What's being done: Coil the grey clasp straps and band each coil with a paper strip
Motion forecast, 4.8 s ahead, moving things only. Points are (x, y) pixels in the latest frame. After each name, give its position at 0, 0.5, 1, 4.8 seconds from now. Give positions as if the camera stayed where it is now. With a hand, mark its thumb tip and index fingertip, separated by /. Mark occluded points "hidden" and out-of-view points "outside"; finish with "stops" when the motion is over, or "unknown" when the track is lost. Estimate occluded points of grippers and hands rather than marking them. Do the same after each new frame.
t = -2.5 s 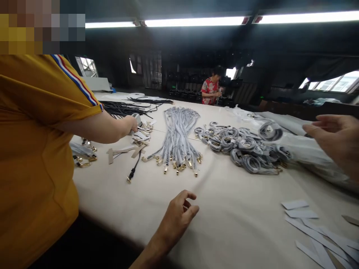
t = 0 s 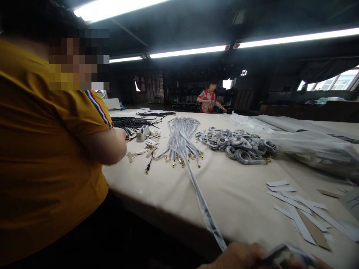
grey strap with gold clasps: (206, 213) (188, 199) (216, 222) (232, 177)
left hand: outside (244, 242)/(236, 240) (271, 264)/(266, 263) (218, 182)/(221, 193)

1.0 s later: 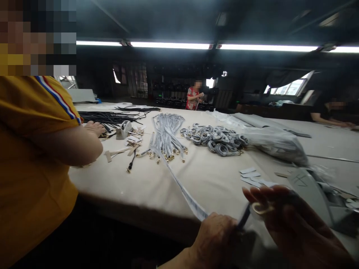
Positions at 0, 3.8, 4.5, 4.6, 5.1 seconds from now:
grey strap with gold clasps: (199, 211) (213, 169) (219, 194) (222, 185) (225, 165)
left hand: (243, 239)/(239, 239) (202, 174)/(204, 184) (202, 188)/(209, 196) (219, 201)/(216, 197) (212, 180)/(217, 188)
right hand: (282, 213)/(274, 195) (221, 181)/(229, 180) (236, 180)/(215, 178) (238, 170)/(221, 166) (235, 158)/(221, 149)

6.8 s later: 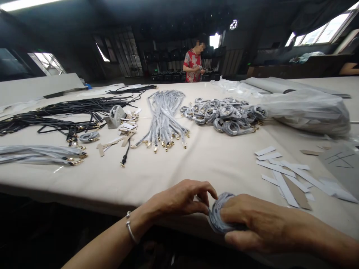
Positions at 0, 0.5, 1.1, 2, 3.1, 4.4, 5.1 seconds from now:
grey strap with gold clasps: (223, 213) (213, 198) (212, 191) (212, 181) (210, 177) (217, 184) (223, 193)
white and brown paper strip: hidden hidden hidden hidden (277, 164) (212, 179) (218, 186)
left hand: (213, 215)/(218, 204) (209, 223)/(205, 222) (207, 201)/(207, 201) (207, 189)/(209, 194) (206, 186)/(211, 187) (212, 196)/(215, 194) (212, 205)/(218, 203)
right hand: (232, 239)/(238, 239) (221, 243)/(217, 227) (226, 214)/(214, 194) (219, 169)/(210, 164) (270, 167)/(275, 165) (229, 196)/(216, 186) (226, 197)/(218, 188)

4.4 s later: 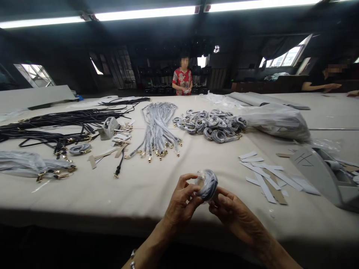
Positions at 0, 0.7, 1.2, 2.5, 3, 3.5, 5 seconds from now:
grey strap with gold clasps: (206, 185) (211, 193) (209, 192) (211, 187) (214, 194) (225, 191) (225, 181)
white and brown paper strip: (202, 182) (207, 187) (205, 187) (209, 195) (209, 203) (217, 198) (218, 187)
left hand: (202, 197)/(205, 195) (203, 206)/(208, 203) (205, 201)/(207, 190) (212, 205)/(209, 199) (208, 200)/(203, 205) (207, 212)/(219, 196) (221, 188)/(215, 193)
right hand: (216, 195)/(206, 187) (214, 195)/(207, 190) (212, 193)/(207, 190) (211, 195)/(209, 193) (211, 205)/(207, 200) (221, 198)/(217, 197) outside

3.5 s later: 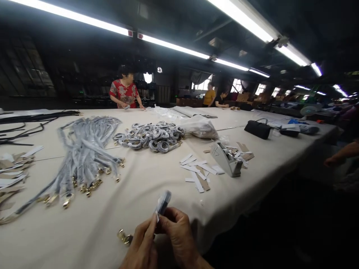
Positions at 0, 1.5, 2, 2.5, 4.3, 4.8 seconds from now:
grey strap with gold clasps: (162, 205) (162, 197) (172, 199) (176, 198) hidden (202, 157)
white and brown paper strip: (157, 217) (160, 203) (171, 204) (172, 201) hidden hidden
left hand: (149, 240)/(158, 214) (161, 203)/(158, 211) (172, 203)/(169, 212) (173, 201)/(172, 209) (128, 209)/(133, 200) (134, 209)/(132, 204)
right hand: (158, 216)/(158, 215) (237, 158)/(236, 159) (242, 152)/(240, 155) (238, 171)/(239, 175) unknown

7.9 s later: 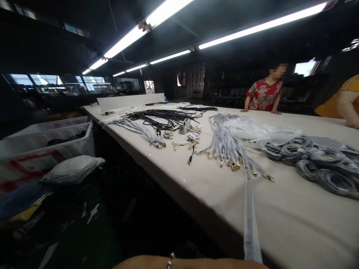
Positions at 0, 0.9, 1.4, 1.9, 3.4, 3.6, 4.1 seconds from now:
grey strap with gold clasps: hidden hidden hidden (142, 157) (179, 188) (176, 195) (183, 160)

